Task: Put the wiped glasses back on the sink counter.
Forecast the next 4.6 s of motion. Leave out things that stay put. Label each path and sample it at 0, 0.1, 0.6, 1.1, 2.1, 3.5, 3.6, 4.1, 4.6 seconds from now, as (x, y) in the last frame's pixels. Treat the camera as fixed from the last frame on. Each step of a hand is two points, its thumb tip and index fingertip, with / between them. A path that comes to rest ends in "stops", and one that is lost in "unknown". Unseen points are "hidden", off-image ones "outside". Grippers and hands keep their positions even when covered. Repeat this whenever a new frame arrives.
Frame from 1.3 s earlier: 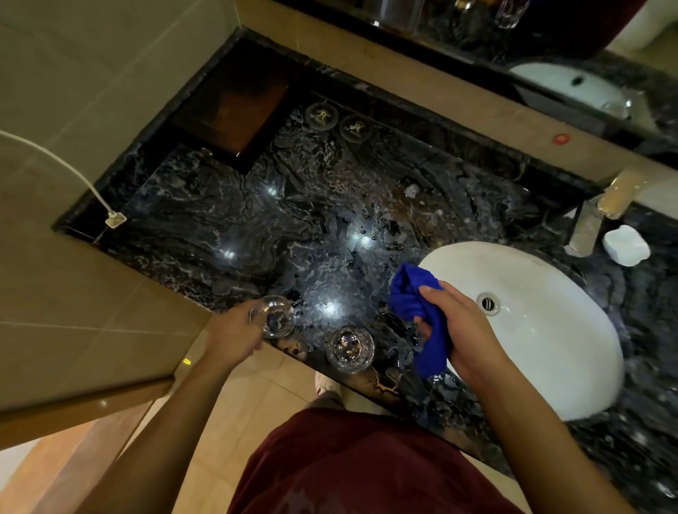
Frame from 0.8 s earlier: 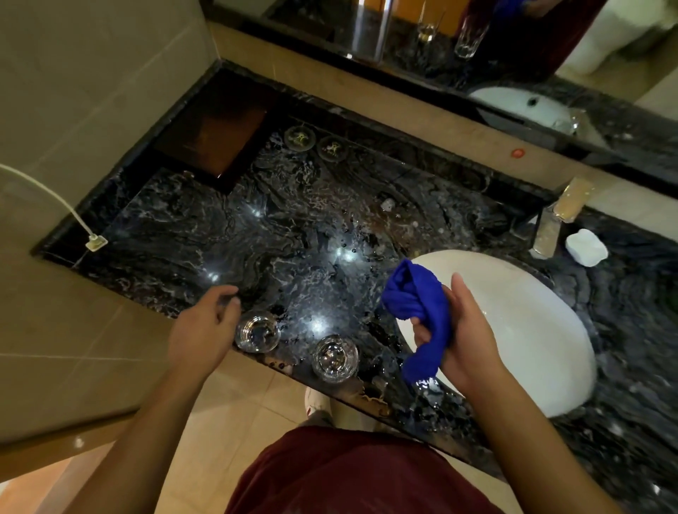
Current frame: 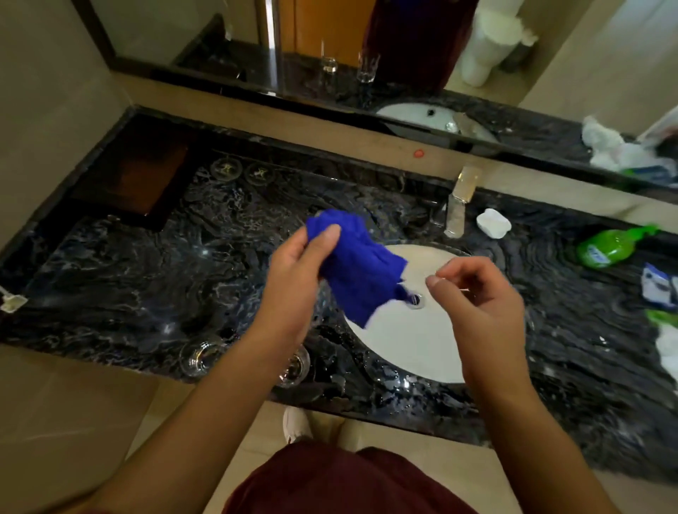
blue cloth: (357, 265) (354, 257) (441, 378) (430, 385) (270, 257) (272, 293) stops
left hand: (338, 232)/(350, 225) (344, 238)/(355, 227) (451, 338)/(465, 328) (435, 325)/(441, 342) (247, 241)/(262, 242) (251, 277)/(243, 285) (250, 278)/(241, 277) (230, 266)/(222, 259) (186, 290)/(192, 266)
right hand: (428, 281)/(434, 277) (437, 286)/(439, 282) (463, 345)/(441, 292) (435, 360)/(422, 296) (286, 235)/(289, 226) (295, 285)/(311, 282) (297, 285)/(312, 283) (310, 278)/(323, 272) (324, 321)/(330, 291)

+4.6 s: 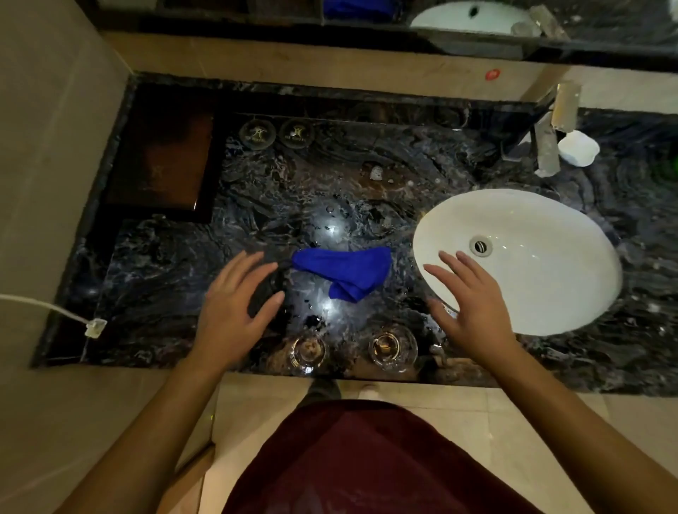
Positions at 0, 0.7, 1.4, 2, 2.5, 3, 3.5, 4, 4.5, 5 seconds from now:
smooth clear drinking glass: (307, 353) (307, 353) (308, 347) (315, 366) (293, 303) (231, 238) (180, 163) (165, 68) (235, 104) (254, 114)
faceted clear drinking glass: (391, 348) (391, 348) (390, 349) (430, 345) (517, 312) (531, 244) (480, 102) (323, 57) (291, 100) (293, 114)
left hand: (279, 294)/(273, 264) (339, 378)/(294, 320) (326, 373)/(298, 325) (347, 402)/(313, 341) (341, 368)/(280, 245) (270, 293)/(205, 153) (222, 178)/(133, 76) (187, 56)/(141, 15) (248, 113)/(225, 78) (264, 121)/(242, 92)
right hand: (429, 301)/(429, 267) (387, 388)/(408, 312) (384, 379)/(398, 319) (418, 380)/(439, 318) (501, 371)/(552, 250) (515, 296)/(591, 158) (463, 135)/(509, 14) (300, 68)/(331, 11) (271, 109)/(299, 81) (275, 123)/(303, 95)

